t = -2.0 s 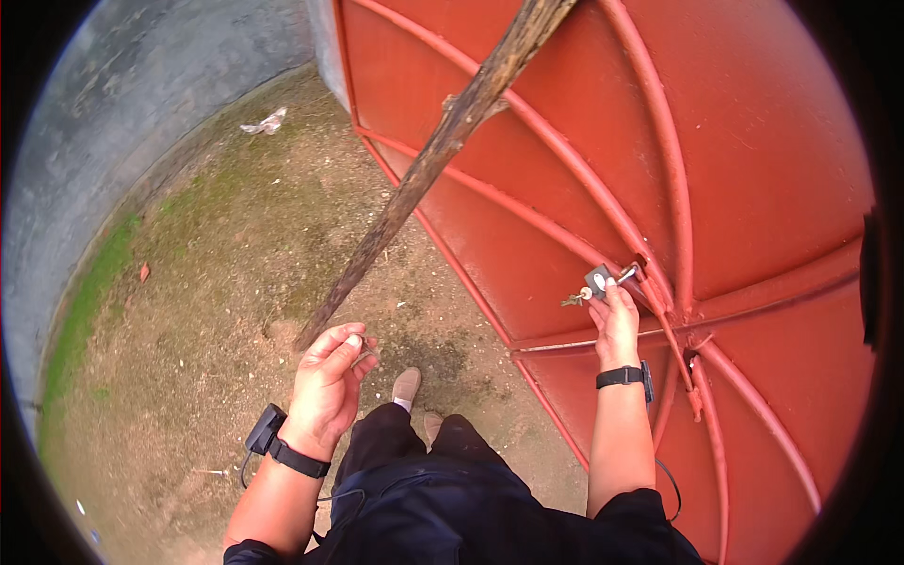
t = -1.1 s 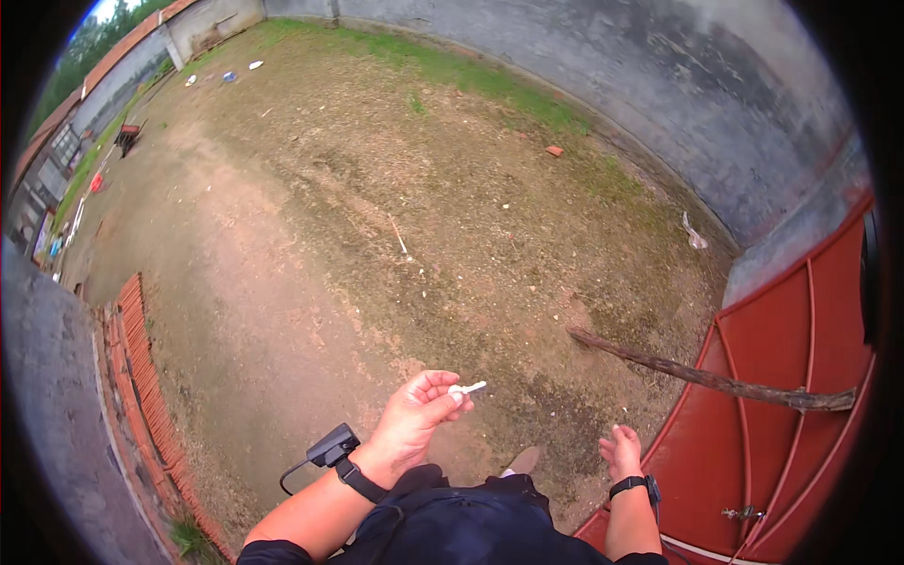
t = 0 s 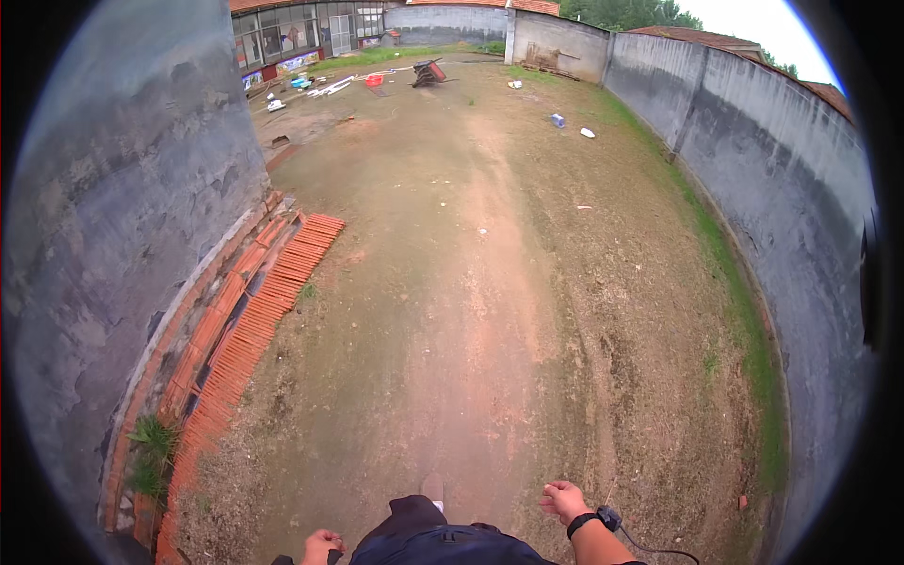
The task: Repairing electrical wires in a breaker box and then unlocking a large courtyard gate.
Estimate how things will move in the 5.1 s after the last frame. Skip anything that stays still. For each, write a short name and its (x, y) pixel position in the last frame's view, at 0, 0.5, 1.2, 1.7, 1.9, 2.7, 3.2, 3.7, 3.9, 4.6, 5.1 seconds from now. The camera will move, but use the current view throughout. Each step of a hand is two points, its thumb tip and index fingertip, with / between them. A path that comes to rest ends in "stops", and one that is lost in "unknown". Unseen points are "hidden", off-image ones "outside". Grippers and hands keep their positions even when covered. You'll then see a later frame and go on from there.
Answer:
small silver key: hidden hidden hidden hidden hidden hidden (318, 121) (305, 118) (298, 118) (284, 110) (269, 107)
left hand: (337, 541)/(336, 539) (354, 347)/(353, 345) (364, 199)/(363, 204) (373, 176)/(372, 176) (373, 170)/(373, 171) (348, 135)/(348, 135) (319, 120)/(319, 121) (307, 117)/(307, 118) (300, 117)/(299, 118) (284, 109)/(284, 110) (270, 106)/(270, 107)
right hand: (545, 489)/(546, 488) (548, 367)/(547, 373) (488, 219)/(490, 227) (467, 158)/(468, 163) (448, 138)/(449, 142) (400, 114)/(401, 116) (375, 110)/(376, 113) (342, 99)/(343, 102) (332, 99)/(333, 101) (317, 95)/(317, 96) (304, 93)/(305, 95)

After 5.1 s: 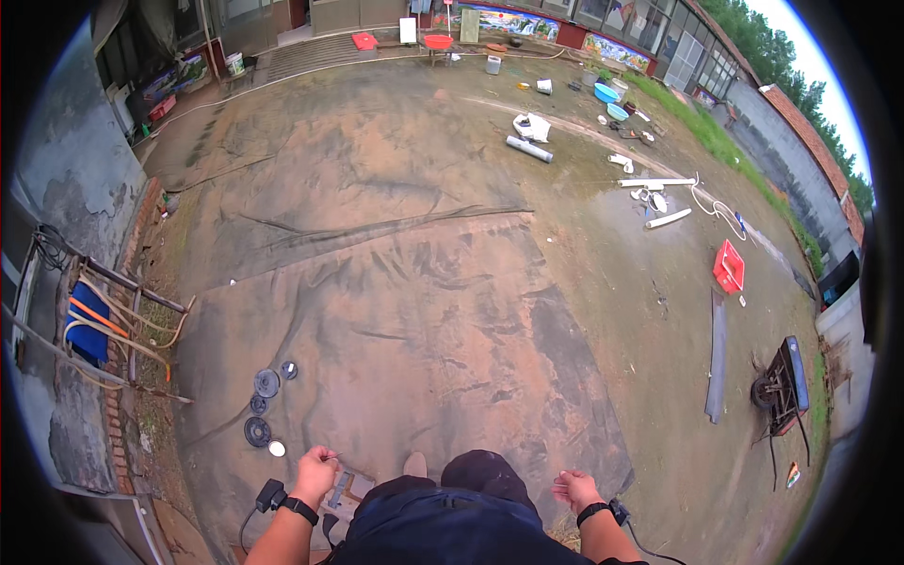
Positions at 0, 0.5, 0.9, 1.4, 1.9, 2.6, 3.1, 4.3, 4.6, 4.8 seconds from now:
small silver key: (332, 455) (353, 328) (355, 241) (359, 140) (365, 116) (356, 74) (351, 62) hidden hidden hidden
left hand: (334, 463)/(336, 457) (355, 330)/(355, 328) (355, 240)/(354, 240) (361, 141)/(361, 141) (366, 116)/(366, 117) (358, 74)/(357, 75) (352, 60)/(352, 64) (347, 38)/(346, 40) (347, 34)/(347, 34) (352, 31)/(352, 32)
right hand: (563, 474)/(561, 475) (546, 306)/(544, 311) (506, 201)/(505, 207) (491, 158)/(491, 163) (461, 97)/(461, 102) (437, 77)/(437, 80) (411, 55)/(412, 58) (395, 38)/(395, 41) stops

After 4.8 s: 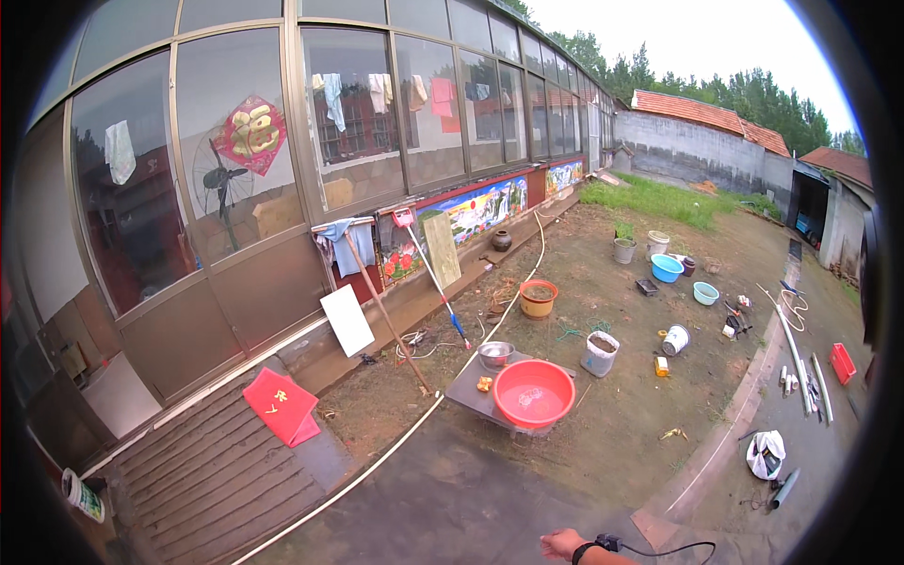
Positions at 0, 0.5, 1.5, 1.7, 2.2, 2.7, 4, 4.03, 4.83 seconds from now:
left hand: outside outside outside outside outside outside outside outside (165, 475)/(167, 479)
right hand: (541, 538)/(542, 541) (569, 525)/(569, 528) (573, 521)/(572, 524) (573, 522)/(572, 525) (576, 522)/(576, 526) (571, 522)/(571, 525) (384, 500)/(389, 502) (377, 497)/(382, 499) (263, 441)/(271, 448)

